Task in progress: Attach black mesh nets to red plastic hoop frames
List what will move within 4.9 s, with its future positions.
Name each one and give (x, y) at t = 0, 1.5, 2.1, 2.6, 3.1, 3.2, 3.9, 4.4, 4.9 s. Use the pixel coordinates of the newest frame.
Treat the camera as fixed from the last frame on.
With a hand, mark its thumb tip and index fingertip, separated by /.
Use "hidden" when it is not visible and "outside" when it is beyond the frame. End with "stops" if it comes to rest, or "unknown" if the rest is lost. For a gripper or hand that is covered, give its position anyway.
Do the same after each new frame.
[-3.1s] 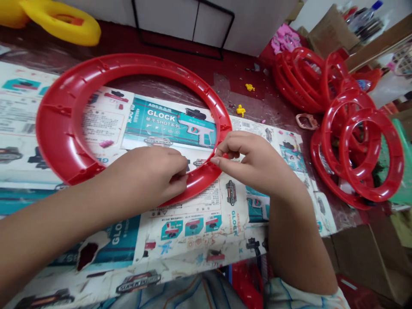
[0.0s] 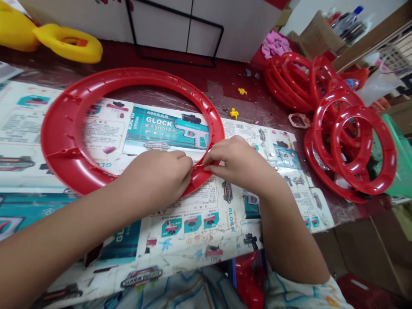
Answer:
red plastic hoop frame: (133, 136) (127, 133) (125, 135) (140, 131) (138, 133) (136, 134) (130, 139) stops
left hand: (187, 167)/(178, 175) (181, 168)/(170, 177) (183, 167)/(171, 178) (150, 136)/(155, 143) unknown
right hand: (212, 162)/(207, 170) (205, 158)/(203, 167) (204, 155)/(203, 161) (205, 154)/(205, 161) (205, 155)/(206, 162) (205, 155)/(206, 163) (198, 164)/(194, 171) (203, 157)/(204, 163) (200, 160)/(205, 169)

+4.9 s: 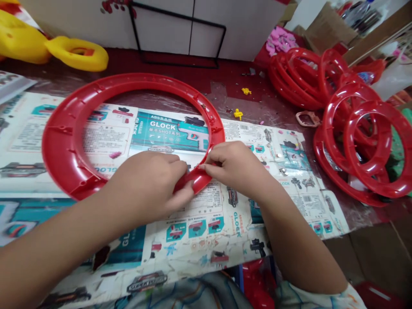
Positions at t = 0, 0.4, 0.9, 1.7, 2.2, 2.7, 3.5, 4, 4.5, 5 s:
left hand: (189, 178)/(175, 182) (183, 174)/(178, 183) (191, 179)/(177, 184) (184, 175)/(172, 184) (182, 175)/(170, 185) (189, 173)/(182, 181) (182, 174)/(173, 183) (184, 175)/(176, 185) (183, 175)/(172, 185) (197, 168)/(180, 181)
right hand: (204, 163)/(210, 173) (209, 159)/(209, 166) (207, 165)/(207, 173) (205, 156)/(211, 164) (206, 162)/(210, 169) (206, 168)/(209, 176) (209, 158)/(210, 165) (206, 167)/(207, 175) (211, 156)/(213, 164) (210, 159)/(214, 168)

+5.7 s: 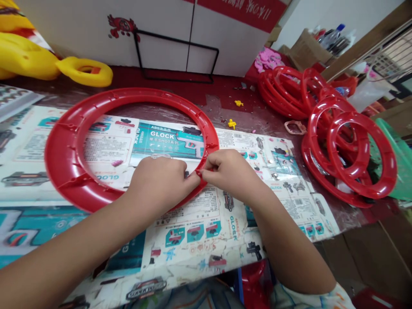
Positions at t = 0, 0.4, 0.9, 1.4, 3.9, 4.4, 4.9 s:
red plastic hoop frame: (132, 151) (132, 149) (131, 148) (129, 149) (165, 146) (160, 147) (150, 169)
black Throw Ball mesh net: hidden hidden hidden hidden outside hidden (158, 184)
left hand: (196, 169)/(176, 185) (192, 173)/(184, 181) (192, 177)/(184, 183) (190, 176)/(183, 182) outside unknown
right hand: (205, 171)/(208, 177) (205, 173)/(205, 179) (200, 163)/(198, 169) (203, 167)/(203, 175) (213, 152)/(203, 153) (213, 147)/(203, 145) (207, 167)/(200, 127)

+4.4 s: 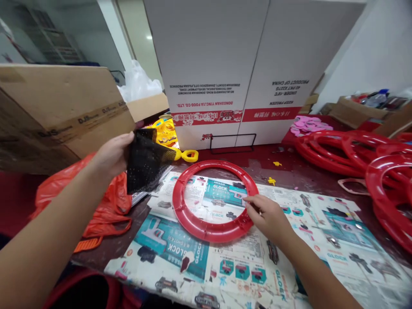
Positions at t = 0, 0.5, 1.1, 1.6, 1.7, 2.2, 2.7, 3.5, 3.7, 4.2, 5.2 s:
red plastic hoop frame: (216, 200) (219, 209) (210, 203) (241, 238) (249, 244) (250, 243) (250, 243) (250, 243) (250, 243) (241, 240) (237, 234)
black Throw Ball mesh net: (145, 160) (221, 216) (293, 228) (324, 203) (305, 203) (247, 282) outside outside outside (248, 229) (242, 216)
left hand: (139, 134)/(147, 139) (211, 194)/(215, 193) (195, 205)/(193, 200) outside/(238, 264) (245, 287)/(241, 254) (243, 229)/(252, 232) outside/(248, 252) outside outside (245, 186)/(239, 191) (241, 182)/(233, 187)
right hand: (248, 202)/(241, 201) (241, 208)/(238, 191) (303, 191)/(297, 195) (327, 180)/(323, 182) (308, 184)/(307, 181) (241, 303)/(240, 251) (261, 298)/(265, 299) outside outside (249, 188)/(249, 194) (248, 190)/(242, 190)

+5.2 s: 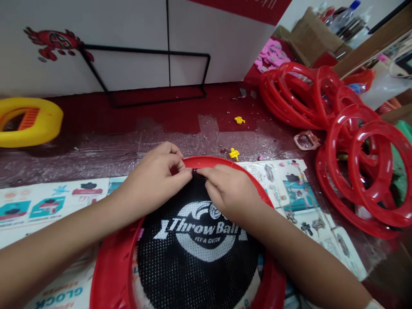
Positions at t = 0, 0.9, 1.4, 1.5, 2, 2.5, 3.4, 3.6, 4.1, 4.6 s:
red plastic hoop frame: (191, 253) (188, 252) (182, 256) (177, 257) (175, 253) (175, 253) (170, 251) (170, 251) (168, 253) (178, 286)
black Throw Ball mesh net: (198, 240) (200, 239) (195, 241) (192, 242) (192, 239) (191, 239) (185, 237) (185, 237) (184, 241) (184, 265)
left hand: (191, 167)/(177, 180) (190, 179)/(203, 171) (182, 182)/(193, 173) (184, 187)/(185, 175) (190, 193)/(204, 173) (190, 193)/(201, 172) (192, 200)/(205, 173) (191, 199)/(206, 173) (191, 194)/(207, 173) (173, 219)/(184, 191)
right hand: (206, 178)/(195, 172) (217, 168)/(213, 175) (216, 172)/(216, 177) (216, 176)/(215, 184) (221, 174)/(211, 176) (217, 176)/(211, 179) (220, 174)/(216, 179) (221, 174)/(216, 181) (221, 175)/(216, 179) (213, 197)/(209, 195)

